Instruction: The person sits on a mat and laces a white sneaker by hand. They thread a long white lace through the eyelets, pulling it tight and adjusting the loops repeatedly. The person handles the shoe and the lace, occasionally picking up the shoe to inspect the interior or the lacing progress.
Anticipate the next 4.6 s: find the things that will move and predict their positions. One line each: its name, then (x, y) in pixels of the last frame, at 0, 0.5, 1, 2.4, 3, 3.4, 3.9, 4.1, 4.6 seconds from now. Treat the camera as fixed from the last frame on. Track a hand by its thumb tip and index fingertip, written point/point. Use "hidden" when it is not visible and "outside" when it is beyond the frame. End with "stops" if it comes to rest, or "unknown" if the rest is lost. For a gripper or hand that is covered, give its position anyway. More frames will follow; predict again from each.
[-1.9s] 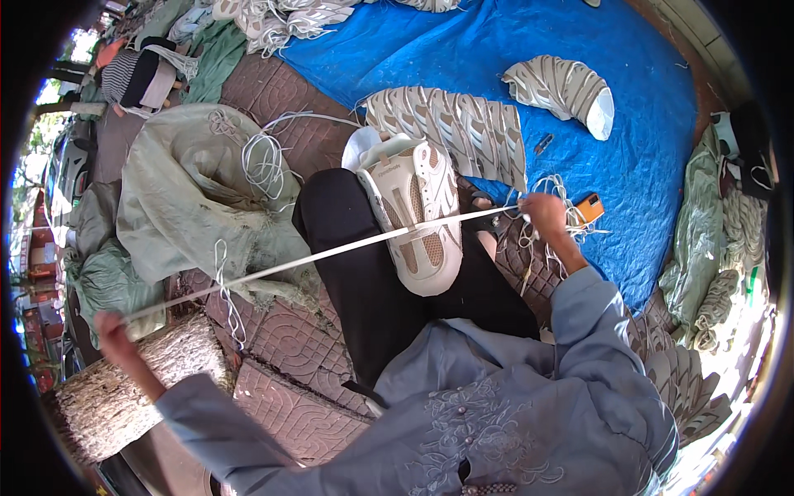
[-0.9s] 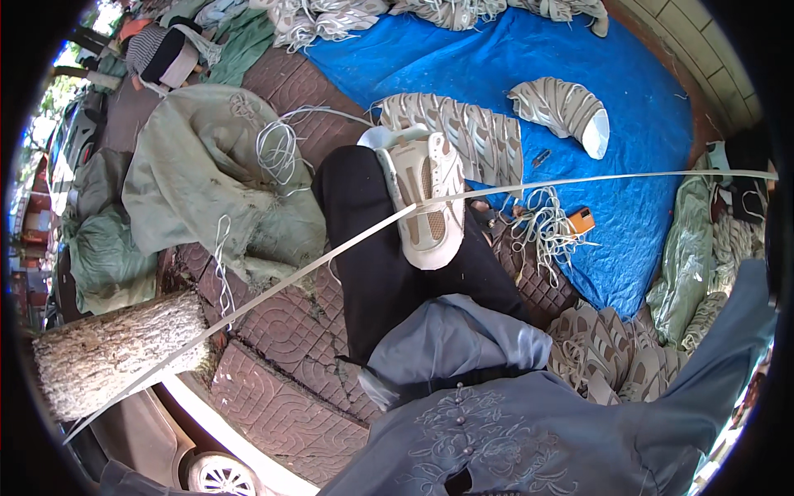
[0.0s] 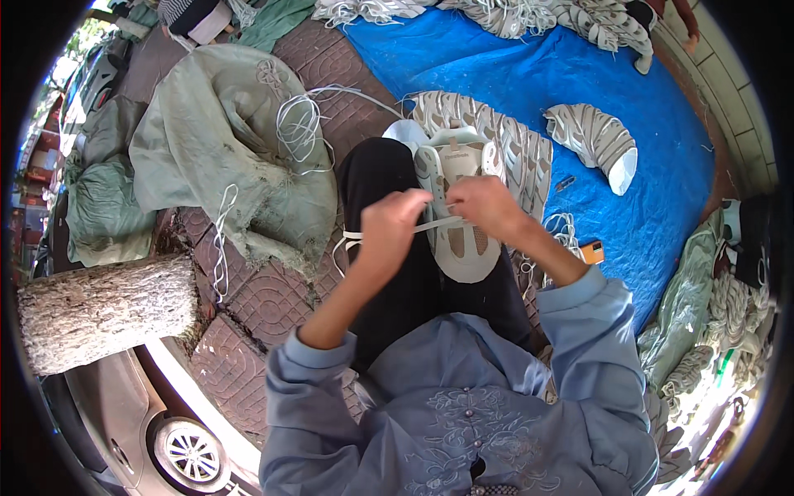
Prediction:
long white shoelace: (428, 226) (374, 245) (372, 247) (433, 229) (427, 238) (421, 237) (431, 230) (437, 227) (447, 224)
left hand: (419, 205)/(424, 200) (429, 223)/(428, 221) (427, 226)/(426, 227) (427, 222)/(428, 208) (403, 241)/(406, 226) (396, 242)/(402, 231) (420, 240)/(422, 239) (424, 229)/(423, 226) (432, 227)/(431, 226)
right hand: (461, 210)/(455, 204) (449, 212)/(453, 218) (444, 212)/(448, 219) (454, 216)/(447, 210) (461, 216)/(453, 210) (459, 217)/(455, 214) (432, 215)/(435, 213) (440, 203)/(444, 206) (447, 209)/(448, 208)

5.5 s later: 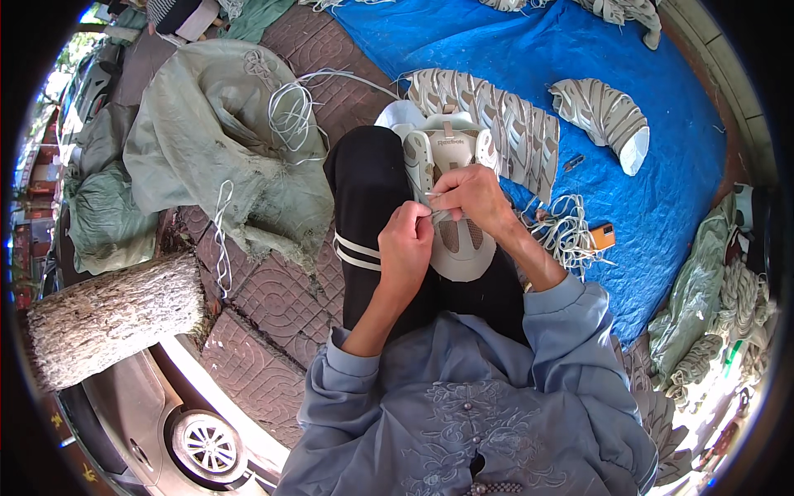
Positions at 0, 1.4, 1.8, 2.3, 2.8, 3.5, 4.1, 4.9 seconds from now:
long white shoelace: (438, 216) (442, 213) (421, 246) (421, 243) (418, 240) (428, 237) (439, 230) (454, 214)
left hand: (424, 217)/(423, 214) (436, 218)/(436, 207) (430, 226)/(430, 200) (419, 230)/(409, 225) (416, 224)/(406, 231) (428, 224)/(417, 224) (431, 208)/(431, 207) (433, 164)/(446, 170)
right hand: (437, 202)/(438, 201) (450, 200)/(450, 204) (449, 199)/(446, 197) (435, 206)/(433, 200) (424, 209)/(419, 205) (437, 213)/(426, 207) (458, 185)/(449, 181) (556, 188)/(552, 181)

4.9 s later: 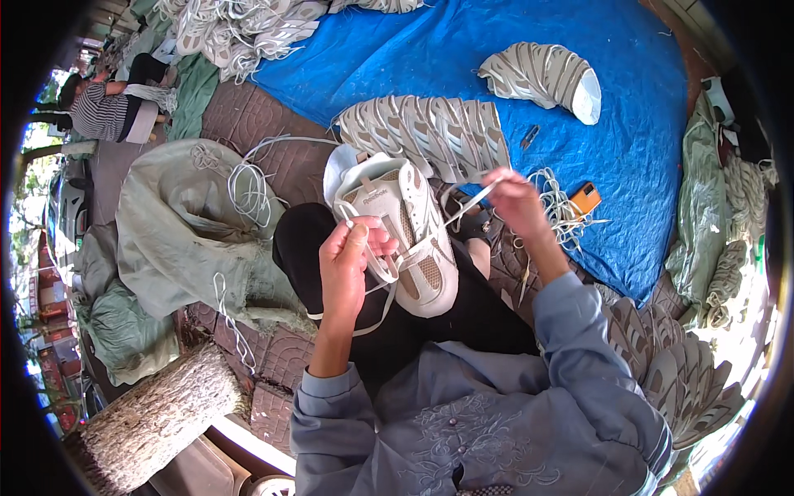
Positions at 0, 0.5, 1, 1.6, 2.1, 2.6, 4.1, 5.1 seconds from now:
long white shoelace: (403, 257) (455, 241) (450, 238) (411, 268) (414, 267) (414, 275) (390, 296) (388, 299)
left hand: (359, 224)/(376, 223) (393, 227)/(396, 225) (394, 227)/(394, 227) (414, 233)/(416, 219) (416, 239)/(418, 218) (418, 237)/(420, 217) (409, 231)/(414, 228) (411, 237)/(412, 233)

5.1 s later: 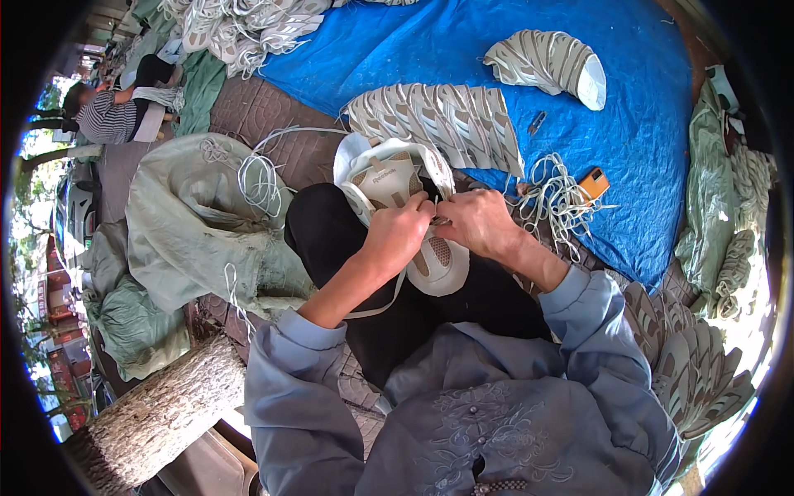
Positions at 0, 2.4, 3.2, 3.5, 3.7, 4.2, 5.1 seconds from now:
white and beige sneaker upper: (416, 215) (401, 222) (407, 222) (411, 222) (410, 222) (407, 226) (416, 213)
long white shoelace: (399, 280) (296, 191) (400, 224) (406, 230) (400, 235) (402, 237) (376, 263)
right hand: (441, 227)/(449, 218) (370, 205)/(370, 214) (374, 144)/(372, 161) (379, 149)/(377, 164) (380, 151)/(379, 164) (380, 156)/(378, 168) (376, 185)/(398, 187)

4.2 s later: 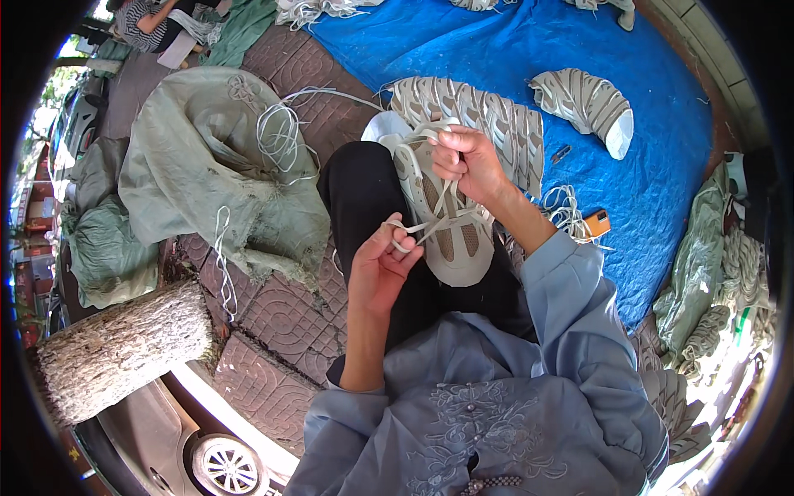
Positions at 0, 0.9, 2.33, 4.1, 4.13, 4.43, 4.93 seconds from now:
white and beige sneaker upper: (447, 207) (455, 198) (450, 186) (455, 199) (457, 199) (456, 200) (450, 203)
long white shoelace: (439, 216) (405, 235) (437, 124) (442, 206) (443, 206) (434, 223) (434, 215)
left hand: (383, 230)/(398, 221) (473, 213)/(473, 205) (472, 275)/(481, 259) (381, 190)/(391, 192) (393, 192)/(400, 189) (416, 212)/(418, 209) (421, 230)/(423, 217)
right hand: (443, 133)/(434, 145) (430, 160)/(449, 167) outside (489, 181)/(484, 177) (474, 187)/(470, 183) (442, 213)/(446, 206) (440, 219)/(440, 216)

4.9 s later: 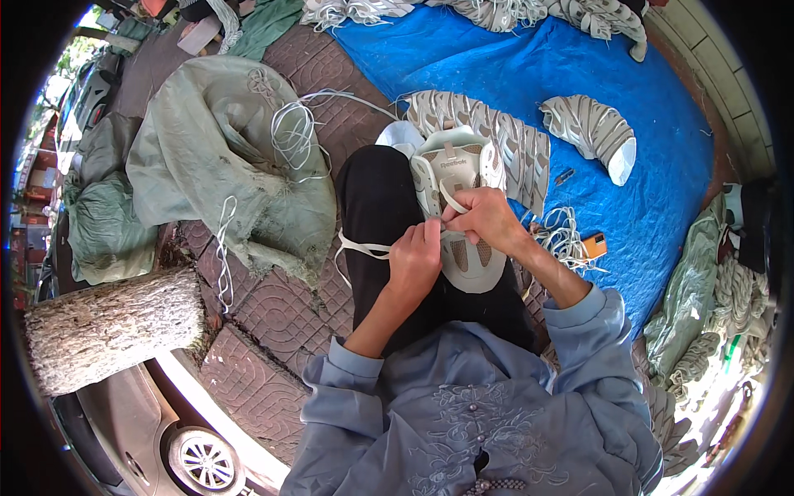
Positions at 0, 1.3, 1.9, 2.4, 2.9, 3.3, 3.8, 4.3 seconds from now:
white and beige sneaker upper: (463, 211) (448, 210) (453, 207) (448, 209) (451, 203) (447, 206) stops
long white shoelace: (447, 221) (423, 248) (448, 218) (444, 221) (446, 217) (449, 222) (454, 226) (454, 226)
left hand: (432, 235)/(436, 222) (430, 229)/(421, 232) (427, 208)/(420, 208) (419, 221)/(412, 224) (434, 200)/(433, 198) (444, 195)/(442, 193) (453, 202)/(452, 203) (454, 207)/(454, 211)
right hand: (452, 225)/(453, 222) (430, 215)/(433, 209) (475, 213)/(470, 206) (471, 216)/(468, 211) (474, 220)/(475, 217) (466, 215)/(471, 211) (467, 219)/(471, 217) (466, 222)/(472, 220)

